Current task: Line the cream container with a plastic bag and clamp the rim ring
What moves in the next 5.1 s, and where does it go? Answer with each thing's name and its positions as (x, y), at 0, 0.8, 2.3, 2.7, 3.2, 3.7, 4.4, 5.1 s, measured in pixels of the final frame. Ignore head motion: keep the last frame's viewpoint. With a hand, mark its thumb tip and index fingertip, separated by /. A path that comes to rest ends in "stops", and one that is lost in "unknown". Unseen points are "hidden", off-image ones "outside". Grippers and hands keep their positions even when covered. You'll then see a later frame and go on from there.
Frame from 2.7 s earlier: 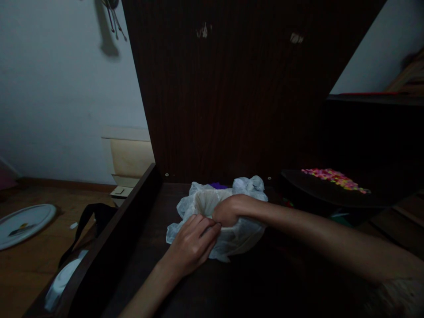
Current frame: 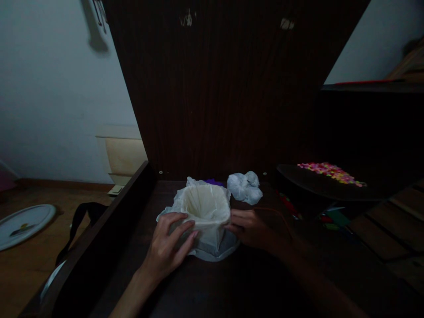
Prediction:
white plastic liner bag: (205, 218) (205, 222) (202, 227) (202, 230) stops
left hand: (189, 231)/(193, 225) (183, 227)/(187, 227) (188, 195)/(198, 186) (187, 194)/(196, 190) (186, 208)/(192, 184) (193, 234)/(192, 185) (194, 230)/(191, 191) (195, 231)/(191, 189)
right hand: (225, 226)/(228, 231) (211, 220)/(199, 222) (193, 219)/(190, 217) (198, 223)/(197, 221) (195, 227)/(196, 224) (197, 234)/(200, 231) (208, 228)/(204, 231) unknown

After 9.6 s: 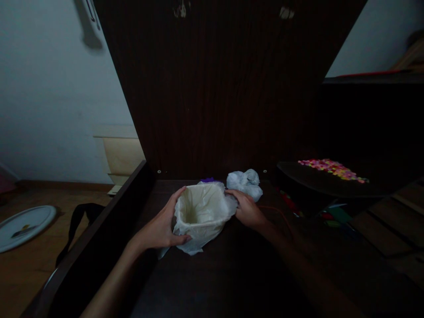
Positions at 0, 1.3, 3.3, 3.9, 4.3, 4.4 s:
white plastic liner bag: (203, 215) (202, 211) (197, 223) (199, 221) (197, 225) (196, 226)
cream plastic container: (203, 214) (202, 213) (199, 220) (199, 219) (197, 223) (197, 224)
left hand: (189, 237)/(184, 188) (178, 208)/(180, 186) (184, 186)/(189, 196) (191, 182)/(192, 193) (204, 189)/(203, 182) (201, 181)/(201, 179)
right hand: (230, 207)/(221, 194) (216, 193)/(210, 190) (225, 229)/(225, 232) (231, 198)/(222, 194) (223, 218)/(216, 215) (224, 222)/(217, 220)

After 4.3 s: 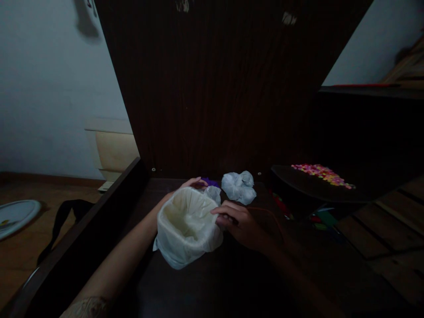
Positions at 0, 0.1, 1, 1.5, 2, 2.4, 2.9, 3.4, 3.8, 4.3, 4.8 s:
white plastic liner bag: (189, 225) (189, 226) (196, 231) (192, 225) (193, 221) (193, 220) (195, 219) stops
left hand: (198, 189)/(198, 183) (196, 181)/(196, 179) (174, 246)/(182, 247) (177, 256)/(162, 211) (174, 248)/(163, 206) (177, 255)/(165, 208) (175, 253)/(161, 204) (174, 227)/(167, 196) (171, 224)/(167, 194) (166, 197)/(179, 185) (173, 194)/(184, 184)
right hand: (217, 219)/(210, 216) (217, 224)/(210, 221) (218, 229)/(210, 228) (213, 248)/(224, 201) (225, 223)/(215, 215) (212, 251)/(208, 227) (228, 217)/(222, 209) (211, 207)/(216, 193) (210, 208)/(219, 189) (216, 193)/(207, 187) (209, 193)/(202, 186)

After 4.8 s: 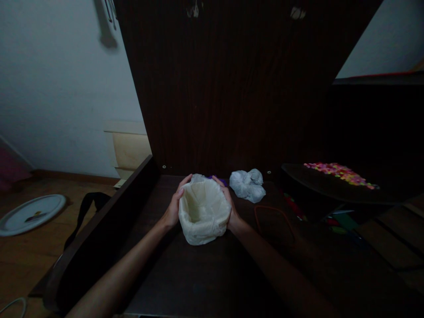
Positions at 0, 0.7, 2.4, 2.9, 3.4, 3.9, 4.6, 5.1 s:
red-brown rim ring: (274, 224) (274, 224) (274, 224) (274, 224) (274, 224) (274, 224) (273, 225) (260, 207)
left hand: (182, 187)/(192, 179) (181, 186)/(193, 185) (185, 185)/(190, 194) (201, 258)/(179, 195) (189, 238)/(183, 209) (191, 241)/(183, 209) (183, 232)/(173, 202) (177, 227)/(183, 218)

